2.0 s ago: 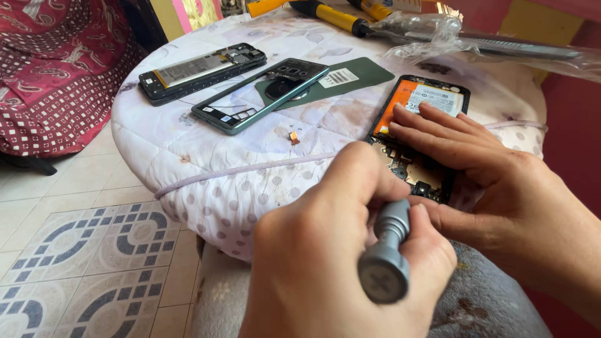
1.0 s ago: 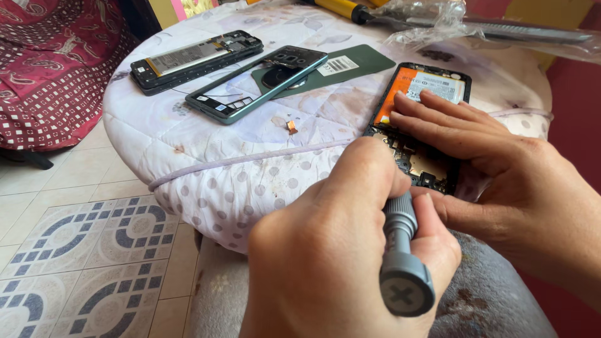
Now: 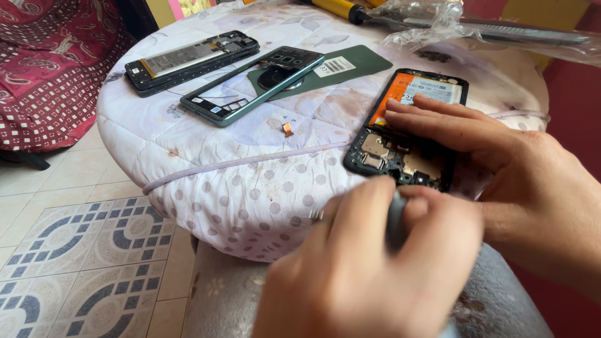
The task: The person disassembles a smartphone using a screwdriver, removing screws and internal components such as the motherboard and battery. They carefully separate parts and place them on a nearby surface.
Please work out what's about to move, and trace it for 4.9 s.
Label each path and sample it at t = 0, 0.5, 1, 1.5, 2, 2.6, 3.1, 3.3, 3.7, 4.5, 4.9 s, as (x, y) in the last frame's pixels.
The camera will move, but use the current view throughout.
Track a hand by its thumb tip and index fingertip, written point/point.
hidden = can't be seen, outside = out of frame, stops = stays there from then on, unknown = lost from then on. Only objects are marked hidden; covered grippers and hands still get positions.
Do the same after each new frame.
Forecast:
gray precision screwdriver: (396, 225) (384, 247) (379, 242) (362, 237) (248, 45) (285, 91) stops
black phone chassis with orange-and-white battery: (409, 130) (414, 125) (412, 134) (416, 130) (410, 126) (410, 125) (396, 122) (389, 122) (396, 120) (399, 88) (410, 107)
phone motherboard: (398, 158) (398, 158) (396, 112) (350, 131) (350, 131) (347, 117) (332, 92) (320, 93) stops
left hand: (423, 209)/(430, 214) (418, 215)/(401, 243) (406, 223)/(394, 242) (377, 211)/(390, 202) (263, 76)/(244, 33) (373, 138)/(332, 112) (317, 58)/(298, 62) (272, 73)/(258, 48) (226, 111)/(232, 96) (359, 104)/(348, 104) (357, 119)/(341, 101)
right hand: (413, 203)/(397, 115) (417, 201)/(400, 115) (415, 201)/(403, 127) (415, 193)/(402, 120) (402, 190)/(399, 118) (461, 179)/(459, 82) (432, 159)/(438, 105) (425, 160)/(434, 101) (414, 171)/(400, 82) (396, 154)/(444, 49) (431, 158)/(420, 66)

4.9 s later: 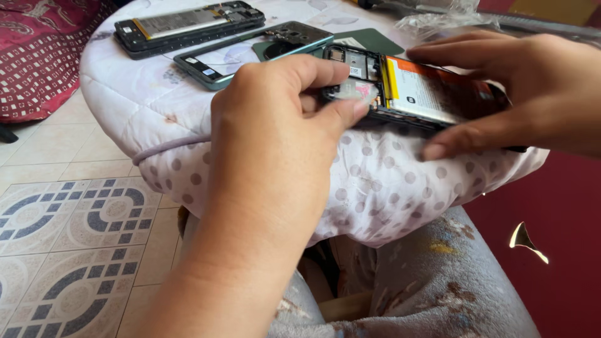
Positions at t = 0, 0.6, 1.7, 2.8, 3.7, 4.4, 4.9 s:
black phone chassis with orange-and-white battery: (413, 91) (442, 78) (432, 77) (418, 99) (403, 102) (416, 98) (422, 89)
left hand: (362, 97)/(346, 79) (379, 55)/(352, 60) (372, 80)/(346, 72) (376, 115)/(360, 101) (374, 136)/(358, 115) (376, 125)/(362, 109) (387, 107)/(367, 93)
right hand: (428, 147)/(423, 54) (502, 88)/(499, 67) (444, 90)/(458, 57) (451, 109)/(452, 86) (443, 127)/(441, 103) (467, 120)/(470, 103) (464, 98)/(470, 74)

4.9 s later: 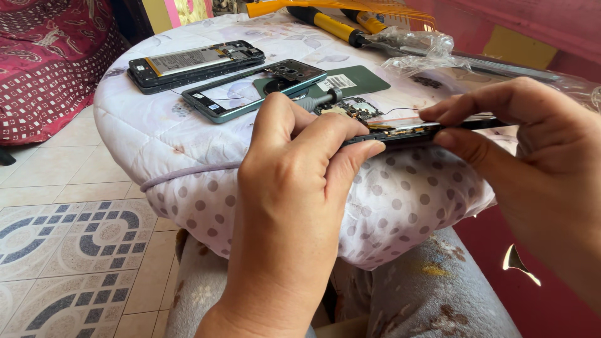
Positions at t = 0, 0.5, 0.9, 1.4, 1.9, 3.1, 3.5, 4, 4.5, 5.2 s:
gray precision screwdriver: (312, 101) (312, 101) (312, 101) (312, 101) (312, 101) (312, 101) (312, 101) (296, 101) (294, 77) outside
black phone chassis with orange-and-white battery: (408, 130) (403, 132) (401, 130) (400, 132) (397, 132) (505, 83) (507, 105) (480, 124) (473, 118) (497, 128)
left hand: (379, 145)/(362, 133) (379, 145)/(363, 132) (379, 143)/(362, 130) (379, 148)/(362, 133) (380, 148)/(367, 133) (515, 125)/(482, 141) (415, 120)/(392, 93) (298, 118)/(271, 108) (292, 88)/(271, 86) outside/(497, 19)
right hand: (445, 136)/(449, 117) (423, 136)/(425, 114) (420, 134)/(424, 116) (412, 143)/(417, 113) (407, 144)/(414, 119) (583, 72)/(488, 76) (538, 62)/(444, 92) (525, 114)/(471, 131) (521, 135)/(525, 111) (527, 112)/(538, 96)

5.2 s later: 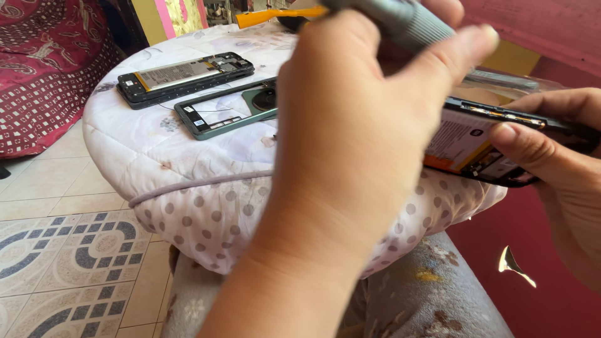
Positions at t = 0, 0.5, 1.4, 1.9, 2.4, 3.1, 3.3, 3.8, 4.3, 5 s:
gray precision screwdriver: (404, 21) (438, 63) (445, 63) (446, 51) (409, 18) (399, 38) (386, 47) (396, 60) (398, 56) (397, 66)
black phone chassis with orange-and-white battery: (479, 139) (481, 142) (477, 140) (474, 143) (457, 137) (453, 138) (454, 134) (451, 125) stops
left hand: (498, 17)/(462, 41) (481, 84)/(449, 77) (489, 93)/(452, 68) (490, 81)/(459, 70) (469, 51)/(445, 54) (460, 61)/(433, 64) (462, 65)/(443, 62) (457, 79)/(440, 74) (459, 73)/(433, 78) (455, 84)/(439, 85)
right hand: (505, 124)/(517, 107) (506, 124)/(512, 107) (504, 126)/(507, 108) (502, 128)/(501, 112) (499, 130)/(502, 115) (499, 127)/(500, 113) (497, 118)/(498, 105) (493, 102)/(490, 92) (490, 103)/(482, 95) (486, 103)/(484, 95)

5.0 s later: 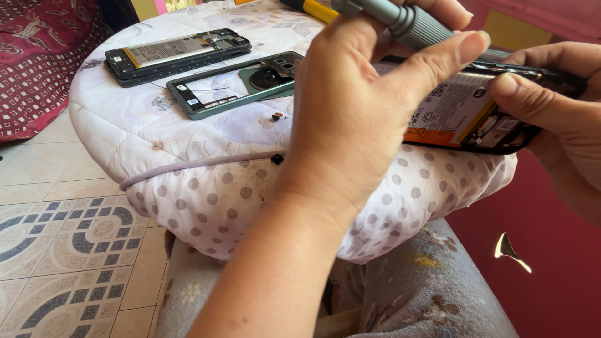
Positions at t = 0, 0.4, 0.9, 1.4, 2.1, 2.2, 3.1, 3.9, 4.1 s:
gray precision screwdriver: (413, 25) (460, 56) (499, 152) (508, 158) (383, 70) (397, 68) (401, 88) (389, 72) (390, 75)
black phone chassis with orange-and-white battery: (465, 108) (480, 108) (465, 89) (450, 87) (446, 100) (453, 99) (451, 104) (439, 87) (436, 90)
left hand: (475, 52)/(456, 54) (490, 78)/(472, 70) (518, 109)/(506, 86) (524, 111)/(535, 84) (403, 48)/(408, 38) (412, 62)/(422, 49) (407, 68)/(435, 43) (407, 34)/outside (406, 40)/outside
right hand: (502, 80)/(500, 72) (516, 72)/(505, 66) (515, 77)/(507, 71) (515, 82)/(518, 57) (485, 77)/(484, 67) (471, 66)/(476, 35) (487, 67)/(470, 56) (436, 91)/(473, 61) (436, 96)/(470, 60)

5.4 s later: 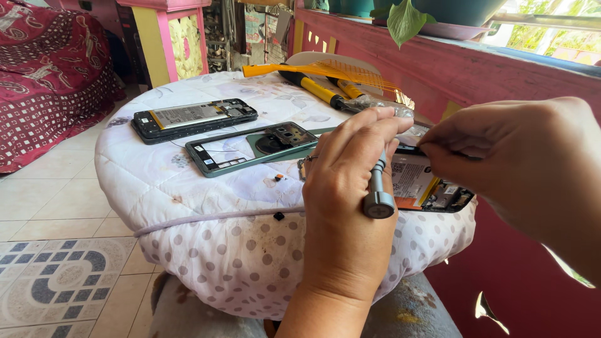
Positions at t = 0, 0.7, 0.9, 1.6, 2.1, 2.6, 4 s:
thin side-button flex strip: (420, 146) (424, 144) (433, 137) (528, 140) (496, 152) hidden hidden
right hand: (428, 154)/(425, 137) (430, 160)/(440, 137) (440, 149)/(446, 133) (525, 142)/(512, 147) (485, 144)/(472, 145) (455, 160)/(461, 147) (434, 156)/(451, 141)

